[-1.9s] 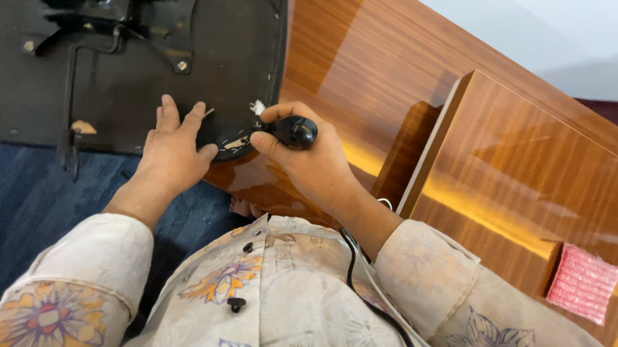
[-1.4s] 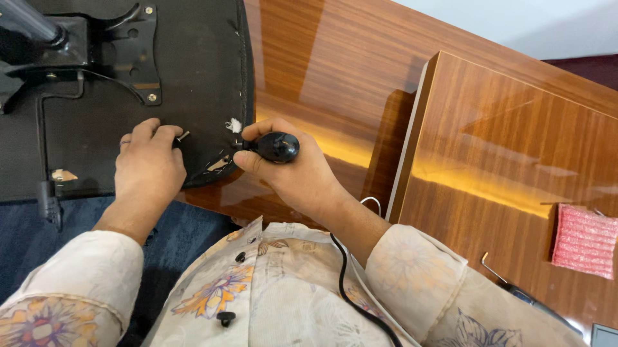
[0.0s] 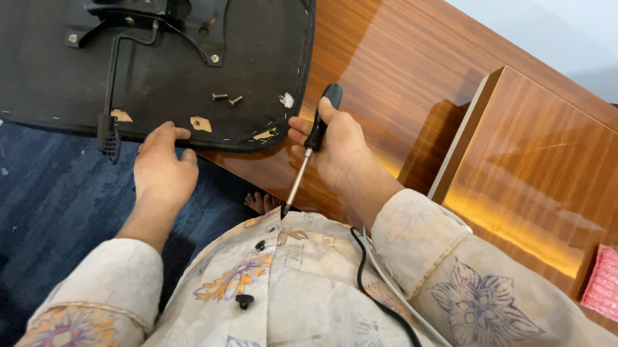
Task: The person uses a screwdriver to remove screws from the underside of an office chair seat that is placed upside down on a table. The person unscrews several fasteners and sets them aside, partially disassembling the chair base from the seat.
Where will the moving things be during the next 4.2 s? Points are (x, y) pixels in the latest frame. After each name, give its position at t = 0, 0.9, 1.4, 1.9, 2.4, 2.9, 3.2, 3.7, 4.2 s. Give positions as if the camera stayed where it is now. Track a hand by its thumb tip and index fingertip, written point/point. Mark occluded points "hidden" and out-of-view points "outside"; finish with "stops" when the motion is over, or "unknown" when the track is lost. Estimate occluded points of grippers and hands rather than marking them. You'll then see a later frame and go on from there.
black-handled screwdriver: (313, 143) (307, 155) (310, 153) (309, 149) (316, 151) (312, 149) (307, 134) (294, 129) (295, 138)
black office chair seat with base: (154, 48) (158, 44) (159, 38) (161, 39) (156, 42) (157, 44) (147, 48) (131, 37) (137, 43)
left hand: (190, 153)/(183, 132) (195, 140)/(143, 132) (187, 135)/(121, 144) (171, 133)/(142, 142) (134, 126)/(120, 130) (135, 120)/(118, 120) (124, 122)/(103, 121) (112, 116)/(105, 120) (123, 127)/(115, 120)
right hand: (327, 101)/(309, 116) (309, 111)/(296, 122) (308, 109)/(298, 118) (311, 106)/(301, 116) (319, 107)/(314, 115) (308, 105)/(307, 114) (289, 86)/(295, 95) (267, 79)/(274, 98) (269, 100)/(274, 107)

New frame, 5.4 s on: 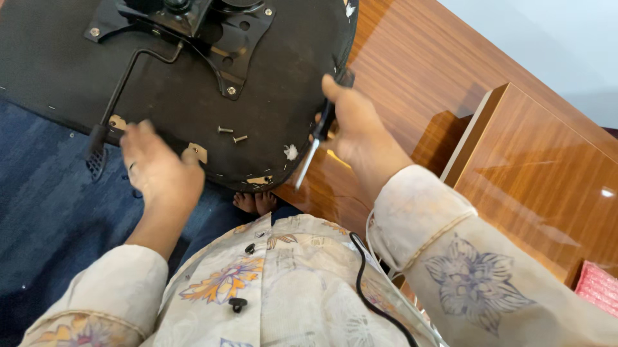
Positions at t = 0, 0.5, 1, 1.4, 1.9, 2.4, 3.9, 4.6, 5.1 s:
black-handled screwdriver: (323, 127) (294, 68) (307, 97) (282, 73) (246, 61) (246, 49) hidden hidden hidden
left hand: (192, 153)/(143, 121) (229, 149)/(229, 113) (223, 130)/(223, 117) (223, 135)/(222, 96) (217, 135)/(219, 101) (219, 144)/(221, 106) (224, 86)/(212, 78) (220, 88)/(199, 84) (214, 93)/(206, 74)
right hand: (326, 78)/(320, 91) (325, 24)/(318, 39) (340, 75)/(349, 74) (295, 56)/(321, 40) (239, 68)/(245, 21) (245, 60)/(247, 10) (184, 83)/(164, 51) (163, 73)/(195, 54) (200, 91)/(188, 63)

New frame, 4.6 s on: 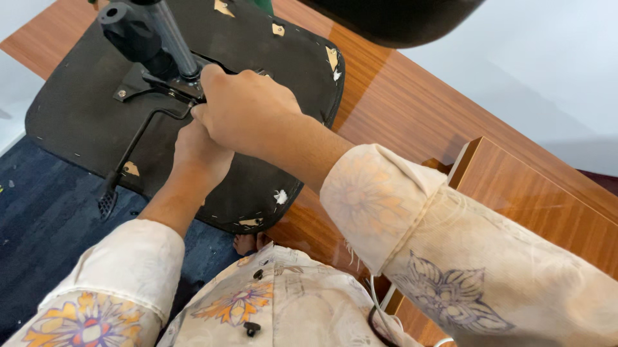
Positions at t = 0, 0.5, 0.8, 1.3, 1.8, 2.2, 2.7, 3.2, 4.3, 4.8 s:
black-handled screwdriver: hidden hidden hidden hidden (232, 99) (215, 93) (204, 97) (201, 100) (207, 97) (216, 93)
left hand: (235, 126)/(217, 122) (230, 130)/(224, 114) (234, 132)/(222, 105) (228, 137)/(220, 121) (216, 125)/(218, 99) (230, 119)/(211, 91) (224, 117)/(206, 96) (223, 120)/(202, 101) (228, 109)/(201, 83) (224, 105)/(199, 93)
right hand: (197, 109)/(222, 97) (223, 125)/(216, 103) (209, 126)/(206, 91) (225, 137)/(207, 112) (242, 101)/(212, 84) (217, 107)/(208, 81) (192, 110)/(184, 89) (189, 110)/(179, 86) (194, 100)/(186, 82) (202, 101)/(195, 83)

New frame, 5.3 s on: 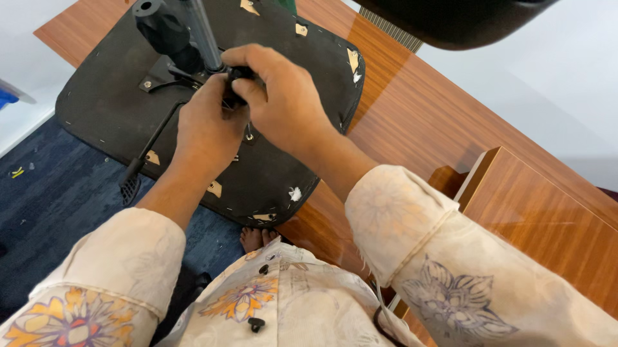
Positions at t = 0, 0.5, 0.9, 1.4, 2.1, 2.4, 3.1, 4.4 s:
left hand: (246, 106)/(236, 86) (248, 103)/(230, 85) (252, 105)/(235, 85) (249, 106)/(235, 88) (255, 118)/(238, 97) (254, 112)/(238, 86) (257, 115)/(246, 97) (260, 103)/(244, 93)
right hand: (238, 82)/(227, 59) (234, 90)/(218, 68) (232, 92)/(210, 72) (225, 97)/(219, 80) (227, 95)/(215, 76) (226, 97)/(216, 67) (226, 89)/(213, 69) (254, 76)/(232, 59)

